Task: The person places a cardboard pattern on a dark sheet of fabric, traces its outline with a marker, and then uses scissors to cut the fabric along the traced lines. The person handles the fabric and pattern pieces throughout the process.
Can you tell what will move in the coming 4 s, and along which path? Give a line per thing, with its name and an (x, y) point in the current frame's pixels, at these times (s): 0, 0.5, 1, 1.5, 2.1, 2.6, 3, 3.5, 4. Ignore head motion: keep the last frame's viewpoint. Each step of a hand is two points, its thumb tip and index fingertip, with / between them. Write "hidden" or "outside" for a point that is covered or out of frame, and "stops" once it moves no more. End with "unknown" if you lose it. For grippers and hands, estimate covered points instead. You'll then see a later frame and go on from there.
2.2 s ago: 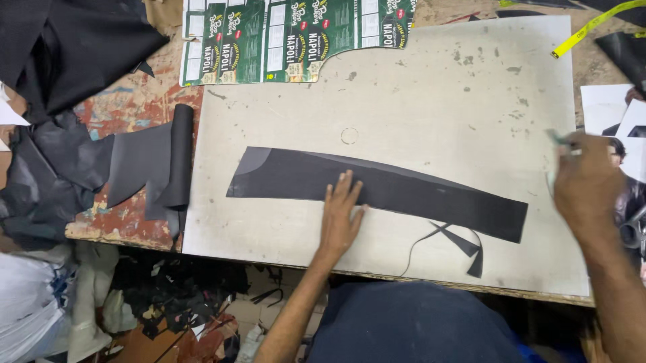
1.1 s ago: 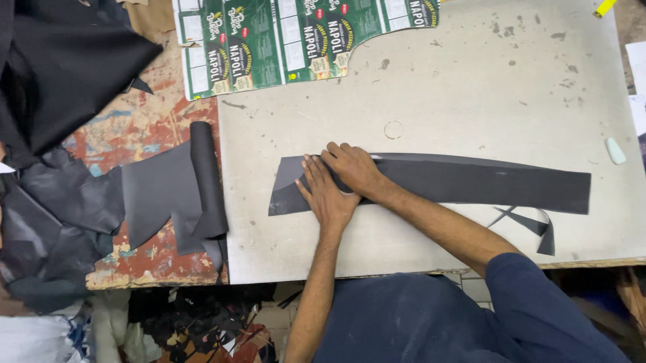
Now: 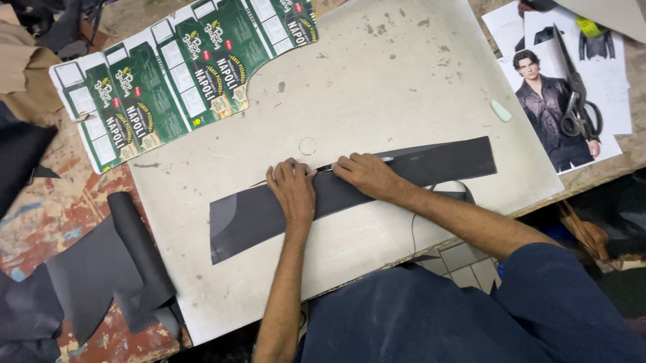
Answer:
long curved black leather panel: (351, 192) (357, 183) (367, 186) (367, 186) (367, 186) (348, 195) (331, 201) (348, 198) (364, 181)
teal utility knife: (355, 163) (418, 149) (551, 143) (478, 162) (260, 226) (255, 225) (258, 184) (277, 246) (235, 256)
long thin black leather trimming: (338, 164) (340, 164) (337, 160) (158, 150) (150, 153) stops
left hand: (313, 172)/(307, 170) (309, 167)/(304, 168) (293, 165)/(288, 169) (161, 170)/(120, 166) (246, 257)/(200, 220) (234, 260)/(190, 224) (232, 263)/(188, 229) (223, 250)/(201, 226) (246, 229)/(238, 188)
right hand: (348, 174)/(338, 168) (405, 161)/(391, 152) (551, 150)/(535, 137) (477, 168)/(475, 157) (249, 236)/(241, 235) (248, 240)/(237, 238) (263, 204)/(251, 208) (281, 241)/(274, 233) (231, 257)/(226, 244)

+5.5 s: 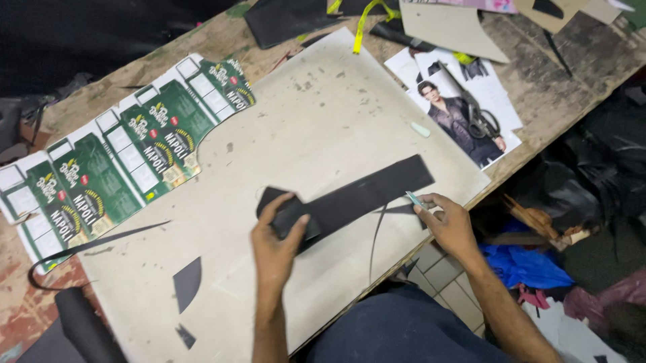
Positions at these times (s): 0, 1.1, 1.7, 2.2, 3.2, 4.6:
long curved black leather panel: (338, 205) (384, 1) (449, 26) (558, 166) hidden hidden
teal utility knife: (419, 203) (474, 146) (526, 130) outside (574, 125) (519, 90)
left hand: (305, 220)/(288, 198) outside outside outside outside (371, 152)/(340, 119)
right hand: (415, 209)/(418, 200) (467, 156)/(468, 147) (484, 149)/(499, 132) (582, 159)/(600, 143) (557, 132)/(563, 124) (508, 103)/(513, 92)

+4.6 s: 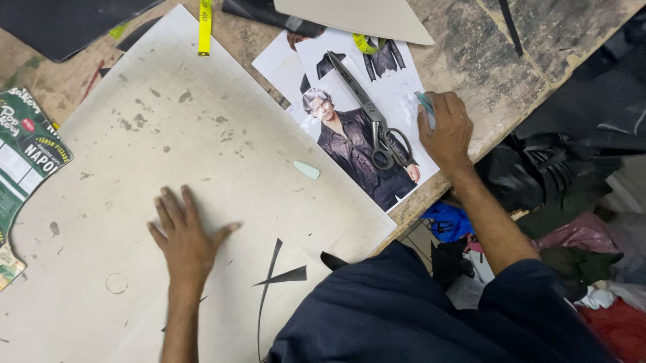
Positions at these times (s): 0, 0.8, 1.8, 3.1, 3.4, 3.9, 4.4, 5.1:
teal utility knife: (426, 107) (419, 113) (421, 123) (436, 136) stops
large irregular black leather sheet: outside outside outside outside outside outside outside (163, 335)
black leather scraps with thin tail: (283, 275) (283, 271) (278, 260) (285, 308) (270, 359) hidden hidden hidden
left hand: (237, 218)/(185, 183) (339, 272)/(338, 262) (338, 265)/(337, 258) (294, 291)/(294, 282) (281, 341)/(278, 332) outside outside outside
right hand: (421, 108)/(427, 95) (421, 109)/(427, 91) (415, 111)/(417, 97) (388, 121)/(389, 106) (288, 261)/(275, 250) (277, 295)/(265, 295) outside/(218, 349) (321, 277)/(330, 252)

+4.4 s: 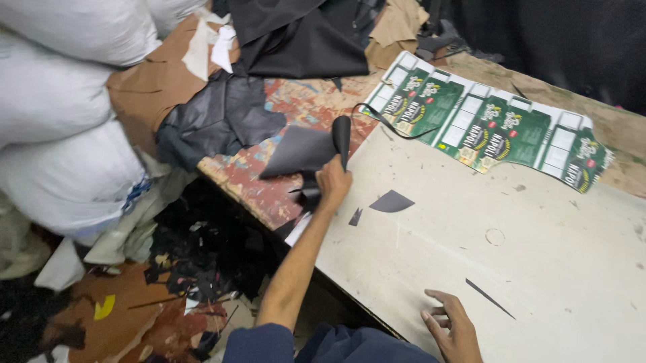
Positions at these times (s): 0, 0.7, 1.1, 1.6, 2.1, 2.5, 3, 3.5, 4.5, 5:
large irregular black leather sheet: (313, 153) (518, 263) (522, 276) (576, 275) (610, 300) (591, 303) (564, 286) outside outside outside
left hand: (348, 173)/(344, 165) (415, 313)/(427, 289) (421, 314)/(428, 292) (347, 248)/(354, 225) (399, 291)/(407, 272) (514, 267)/(523, 248) (583, 161)/(615, 144) (489, 100)/(498, 96) outside/(510, 318) outside/(537, 348)
right hand: (427, 310)/(432, 290) outside (550, 329)/(593, 319) (643, 302)/outside (487, 324)/(499, 279) (543, 318)/(542, 268) (630, 256)/(622, 246) outside (550, 355)/(549, 337) outside

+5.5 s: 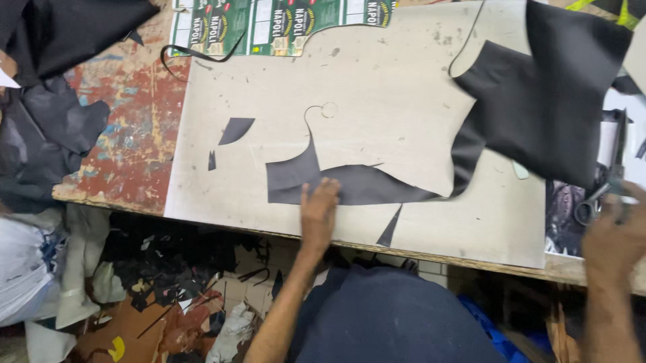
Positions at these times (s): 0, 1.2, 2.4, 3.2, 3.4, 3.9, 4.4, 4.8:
teal utility knife: (618, 194) (367, 169) (401, 217) (579, 265) outside outside outside outside
large irregular black leather sheet: (545, 101) (526, 103) (544, 86) (544, 86) (544, 86) (564, 84) (519, 89) (480, 92)
rectangular black leather piece: hidden hidden (323, 186) (542, 241) (632, 204) outside stops
left hand: (337, 199)/(339, 181) (268, 176)/(240, 142) (357, 187)/(349, 159) (552, 247)/(572, 209) (543, 179)/(537, 136) (493, 151)/(488, 116) (428, 96)/(436, 83) (407, 98)/(411, 81)
right hand: (612, 203)/(617, 200) (353, 174)/(344, 166) (394, 221)/(399, 220) (567, 251)/(562, 228) outside outside (612, 208)/outside (625, 192)/outside

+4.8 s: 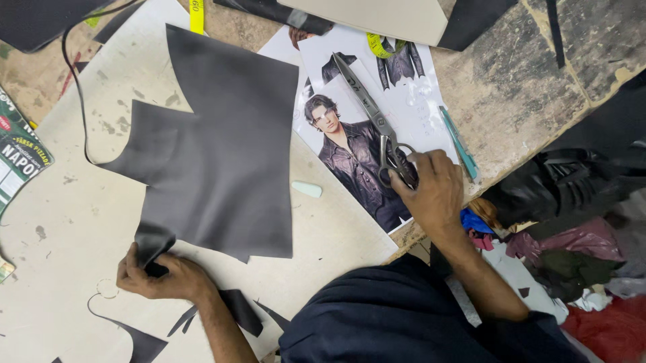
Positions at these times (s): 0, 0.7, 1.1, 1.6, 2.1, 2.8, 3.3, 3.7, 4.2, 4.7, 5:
large irregular black leather sheet: (222, 156) (220, 150) (222, 145) (218, 145) (218, 157) (230, 165) (242, 160) (145, 183) (221, 228) (211, 231) (207, 231)
large black-handled scissors: (384, 129) (380, 70) stops
curved leather offcut with hooked tail: (143, 345) (143, 345) (143, 345) (143, 345) (143, 345) (143, 345) (143, 345) (143, 345) (143, 345) (148, 334) (227, 328)
forked black leather sliver: (184, 320) (184, 320) (184, 320) (184, 320) (184, 320) (184, 320) (184, 320) (184, 320) (184, 320) (184, 320) (207, 317)
left hand: (160, 259)/(143, 244) (163, 251)/(155, 236) (163, 247)/(158, 236) (159, 243)/(152, 237) (157, 251)/(144, 248) (183, 272)/(171, 260) (152, 328)/(154, 310) outside (19, 305)/outside (135, 343)/(126, 345) (240, 330)/(236, 330)
right hand: (393, 176)/(411, 159) (427, 177)/(423, 168) (419, 202)/(411, 203) (427, 206)/(416, 201) (426, 211)/(416, 208) (319, 204)/(313, 184) (269, 95)/(278, 69) (204, 187)/(197, 149) (290, 256)/(302, 212) (266, 258)/(254, 234) (270, 255)/(260, 227)

